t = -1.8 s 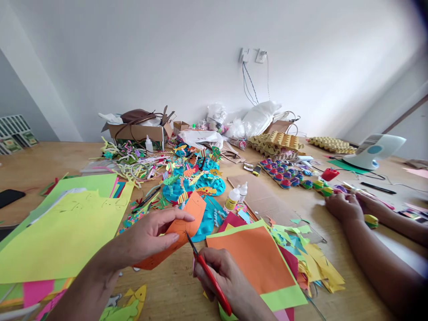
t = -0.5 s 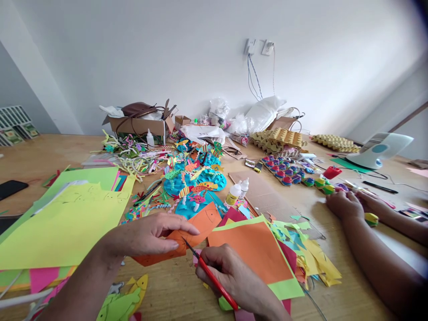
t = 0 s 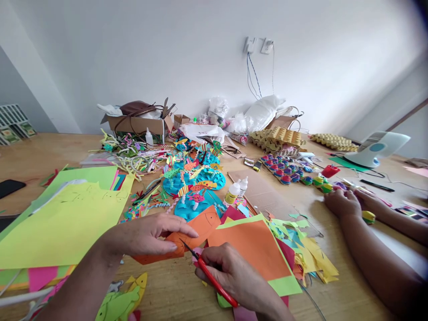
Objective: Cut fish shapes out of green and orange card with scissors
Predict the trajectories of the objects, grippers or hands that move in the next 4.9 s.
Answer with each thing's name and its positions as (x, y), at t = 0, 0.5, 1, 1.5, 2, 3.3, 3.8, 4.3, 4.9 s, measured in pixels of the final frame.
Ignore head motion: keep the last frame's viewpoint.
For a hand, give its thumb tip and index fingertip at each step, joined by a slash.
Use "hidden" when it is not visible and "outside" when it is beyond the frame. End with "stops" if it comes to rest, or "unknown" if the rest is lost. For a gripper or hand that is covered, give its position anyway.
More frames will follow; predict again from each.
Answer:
red-handled scissors: (206, 269) (206, 271) (205, 270) (202, 266) (228, 240) (225, 209) (236, 199) (222, 217) (205, 240)
orange card with fish outlines: (187, 235) (187, 242) (189, 246) (185, 241) (177, 246) (194, 220) (202, 202) (188, 184) (189, 184)
left hand: (173, 248)/(196, 238) (177, 254)/(200, 244) (177, 255)/(203, 246) (177, 253)/(200, 239) (177, 246)/(195, 241) (174, 190)/(177, 183) (197, 212)/(200, 209) (194, 194)/(189, 203) (194, 195)/(192, 197)
right hand: (194, 270)/(212, 281) (196, 271)/(212, 282) (194, 274)/(213, 282) (194, 269)/(211, 280) (217, 232)/(217, 250) (207, 216)/(212, 209) (219, 201)/(222, 196) (210, 209)/(214, 227) (197, 235)/(206, 250)

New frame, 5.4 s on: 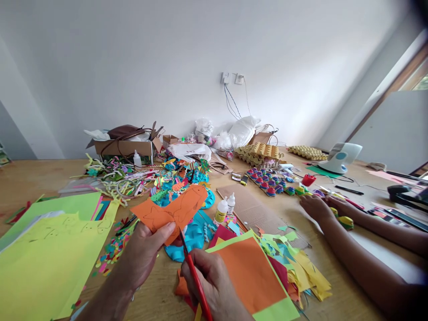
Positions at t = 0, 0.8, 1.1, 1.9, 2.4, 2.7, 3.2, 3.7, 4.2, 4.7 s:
red-handled scissors: (193, 269) (192, 269) (193, 267) (195, 269) (196, 269) (197, 269) (198, 270) (198, 273) (204, 278) (202, 273)
orange card with fish outlines: (175, 211) (179, 215) (182, 216) (181, 221) (184, 219) (187, 219) (188, 221) (191, 226) (184, 225) (191, 226)
left hand: (182, 224)/(180, 225) (183, 227)/(184, 232) (183, 227)/(186, 229) (185, 231)/(186, 229) (185, 230)/(189, 234) (187, 232)/(188, 236) (188, 233)/(189, 238) (186, 231)/(189, 237) (183, 232)/(180, 238) (187, 233)/(187, 230)
right hand: (180, 264)/(195, 284) (182, 262)/(196, 284) (184, 264)/(195, 286) (182, 264)/(195, 288) (185, 262)/(194, 291) (186, 261)/(195, 291) (186, 263)/(196, 291) (184, 269)/(195, 294) (189, 276)/(203, 301) (191, 274)/(200, 294)

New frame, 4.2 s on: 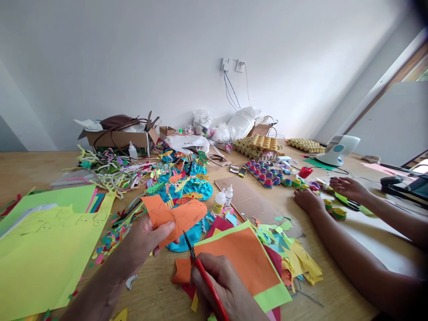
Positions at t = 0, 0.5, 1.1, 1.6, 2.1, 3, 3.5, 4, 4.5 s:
orange card with fish outlines: (181, 217) (187, 218) (188, 220) (189, 221) (190, 220) (190, 220) (191, 220) (192, 220) (195, 219)
left hand: (179, 224)/(175, 231) (183, 225)/(183, 222) (184, 228)/(181, 229) (184, 228)/(184, 227) (184, 227)/(187, 224) (187, 225)/(193, 218) (188, 225)/(194, 221) (190, 225)/(197, 221) (191, 223)/(198, 215)
right hand: (185, 267)/(200, 291) (187, 265)/(196, 284) (188, 262)/(193, 281) (187, 262)/(194, 283) (186, 262)/(194, 283) (182, 252)/(191, 282) (183, 255)/(198, 281) (185, 253)/(192, 281) (188, 252)/(188, 278)

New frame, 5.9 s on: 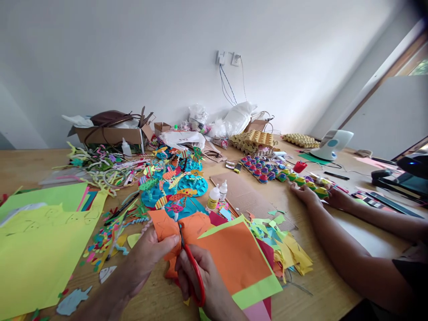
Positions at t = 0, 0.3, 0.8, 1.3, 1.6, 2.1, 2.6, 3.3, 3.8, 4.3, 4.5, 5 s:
red-handled scissors: (191, 260) (186, 265) (190, 257) (196, 242) (206, 238) (205, 243) (209, 237) (205, 212) (200, 217) (192, 224) (195, 222) (191, 222)
orange card with fish outlines: (190, 227) (185, 238) (168, 241) (175, 254) (182, 241) (178, 248) (180, 242) (152, 218) (159, 219) (156, 239) (159, 240) (154, 236)
small orange card piece: hidden hidden (129, 240) (140, 250) (142, 260) (131, 278) stops
left hand: (182, 235)/(180, 240) (176, 245)/(179, 247) (157, 242)/(162, 241) (161, 265)/(168, 263) (150, 272)/(158, 266) (160, 256)/(165, 248) (172, 242)/(171, 240) (165, 220)/(160, 229) (152, 224)/(164, 225) (165, 226)/(164, 235) (165, 229)/(159, 237) (168, 221)/(167, 220)
right hand: (181, 247)/(175, 273) (175, 254)/(171, 283) (184, 250)/(181, 269) (181, 244)/(189, 248) (192, 236)/(197, 240) (189, 242)/(196, 248) (194, 240)/(201, 241) (185, 211)/(192, 213) (181, 223)/(188, 218) (177, 229)/(180, 227) (176, 226)/(182, 224) (172, 223)/(178, 220)

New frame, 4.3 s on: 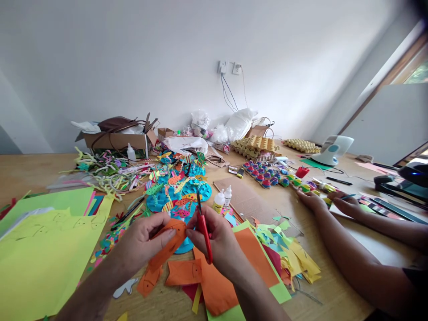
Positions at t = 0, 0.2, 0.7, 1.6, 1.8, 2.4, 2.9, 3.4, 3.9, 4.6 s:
red-handled scissors: (203, 228) (205, 226) (202, 226) (193, 256) (192, 265) (190, 265) (190, 265) (190, 266) (191, 268) (195, 274)
orange card with fish outlines: (168, 243) (170, 244) (167, 241) (158, 248) (159, 247) (158, 250) (159, 252) (159, 254) (159, 259) (157, 265)
left hand: (176, 231)/(175, 240) (177, 233)/(170, 241) (180, 226)/(178, 225) (172, 225)/(173, 231) (172, 221)/(173, 231) (173, 224)/(169, 236) (175, 227)/(172, 240) (175, 227)/(170, 242) (175, 233)/(172, 245) (177, 237)/(171, 252)
right hand: (187, 233)/(191, 232) (188, 231)/(193, 229) (183, 228)/(188, 225) (181, 250)/(194, 261) (181, 257)/(192, 270) (179, 257)/(191, 272) (177, 255)/(191, 276) (176, 257)/(190, 277) (179, 259)/(193, 280) (178, 269)/(196, 286)

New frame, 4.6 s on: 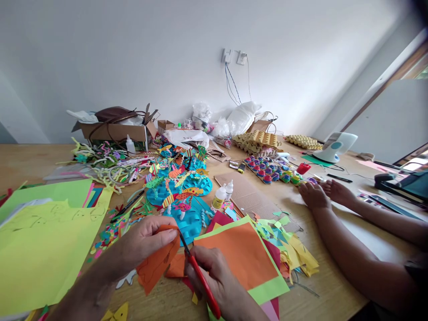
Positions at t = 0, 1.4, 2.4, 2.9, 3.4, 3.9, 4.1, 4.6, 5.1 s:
red-handled scissors: (197, 269) (202, 274) (206, 277) (209, 277) (201, 247) (184, 257) (185, 257) (187, 255) (189, 254)
orange card with fish outlines: (158, 259) (155, 267) (156, 270) (156, 270) (166, 205) (144, 218) (146, 219) (149, 220) (149, 215)
left hand: (179, 231)/(172, 247) (179, 241)/(166, 255) (180, 249)/(166, 261) (179, 253)/(167, 265) (174, 220)/(182, 221) (172, 213)/(162, 227) (176, 216)/(165, 226) stops
right hand: (180, 264)/(198, 281) (185, 270)/(207, 284) (190, 274)/(210, 283) (197, 273)/(217, 284) (193, 235)/(189, 258) (175, 248)/(173, 271) (176, 246)/(173, 267) (179, 242)/(179, 265) (180, 243)/(186, 268)

